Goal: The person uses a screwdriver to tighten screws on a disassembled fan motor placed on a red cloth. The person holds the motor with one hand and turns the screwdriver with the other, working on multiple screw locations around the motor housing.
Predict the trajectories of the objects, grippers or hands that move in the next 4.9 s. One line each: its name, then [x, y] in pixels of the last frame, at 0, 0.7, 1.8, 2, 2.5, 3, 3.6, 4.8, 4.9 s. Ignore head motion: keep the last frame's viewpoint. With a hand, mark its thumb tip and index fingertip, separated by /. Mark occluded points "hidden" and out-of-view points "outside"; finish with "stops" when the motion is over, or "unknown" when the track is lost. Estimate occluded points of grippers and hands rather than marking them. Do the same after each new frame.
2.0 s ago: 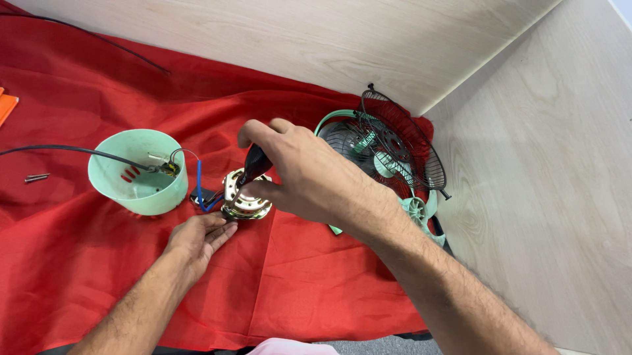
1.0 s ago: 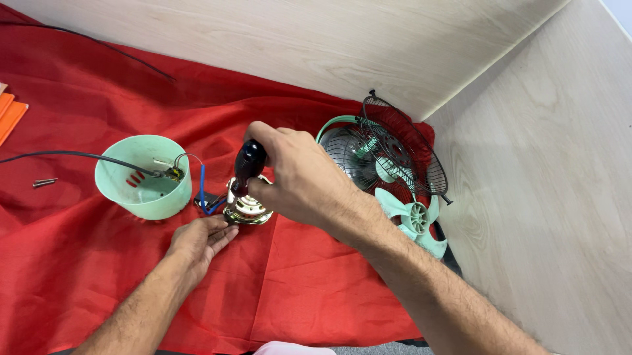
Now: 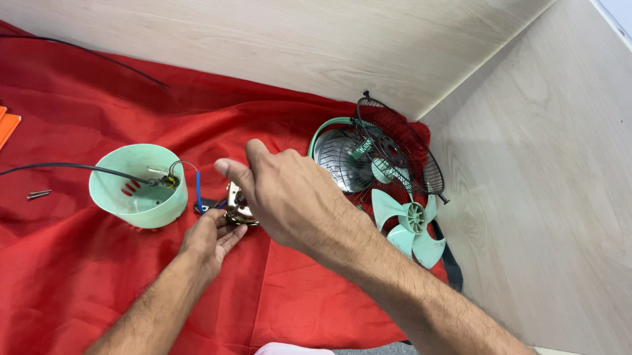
black-handled screwdriver: [241, 200] [248, 188] [250, 191] [246, 183] [249, 193] [247, 186] [255, 191] [243, 180] [246, 178]
left hand: [223, 210]/[233, 213] [226, 222]/[230, 221] [228, 223]/[233, 222] [228, 223]/[233, 222] [228, 223]/[232, 220] [228, 223]/[232, 221] [225, 222]/[229, 219] [222, 220]/[226, 217] [222, 218]/[226, 216]
right hand: [229, 172]/[265, 186] [236, 189]/[257, 175] [253, 178]/[277, 181] [234, 202]/[237, 165] [243, 182]/[266, 170] [250, 173]/[240, 163] [255, 174]/[286, 172] [245, 180]/[239, 152] [233, 186]/[242, 154]

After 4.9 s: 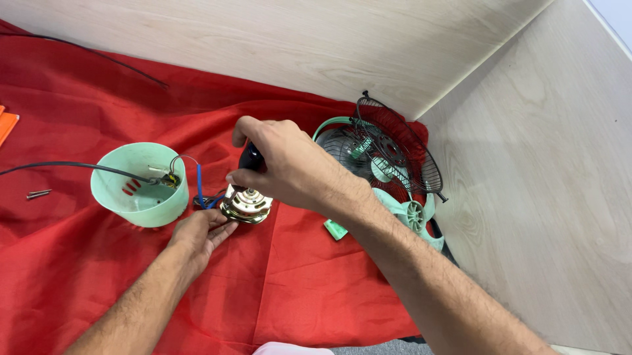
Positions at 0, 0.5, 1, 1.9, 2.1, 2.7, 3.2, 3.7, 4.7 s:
black-handled screwdriver: [247, 170] [254, 164] [284, 197] [287, 192] [286, 191] [286, 198] [280, 183] [278, 182] [289, 195]
round metal fan motor: [247, 202] [249, 199] [235, 207] [254, 184] [254, 185] [256, 186] [256, 183] stops
right hand: [234, 177]/[244, 146] [246, 150]/[255, 122] [236, 206]/[237, 194] [235, 215]/[237, 210] [233, 217]/[238, 211] [235, 216]/[233, 203] [235, 212]/[231, 204] [236, 217]/[235, 208] [235, 208]/[229, 201]

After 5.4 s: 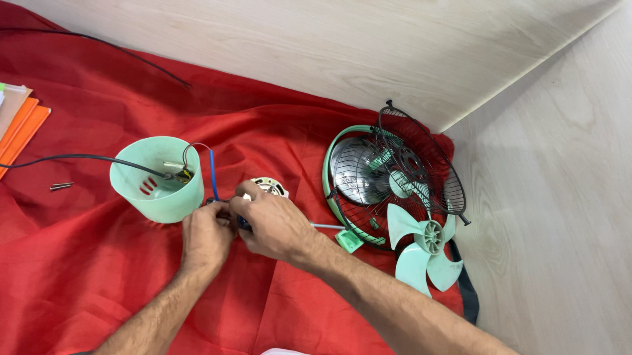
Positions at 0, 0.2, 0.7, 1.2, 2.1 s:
black-handled screwdriver: [288, 224] [299, 233] [315, 221] [300, 236] [308, 247]
round metal fan motor: [267, 191] [263, 196] [261, 205] stops
left hand: [228, 219]/[233, 209] [242, 220]/[236, 214] [241, 217]/[232, 215] [238, 207]/[235, 196] [236, 201]/[234, 194]
right hand: [247, 228]/[241, 217] [257, 235]/[255, 223] [296, 214]/[306, 187] [283, 239]/[291, 217] [284, 235]/[290, 220]

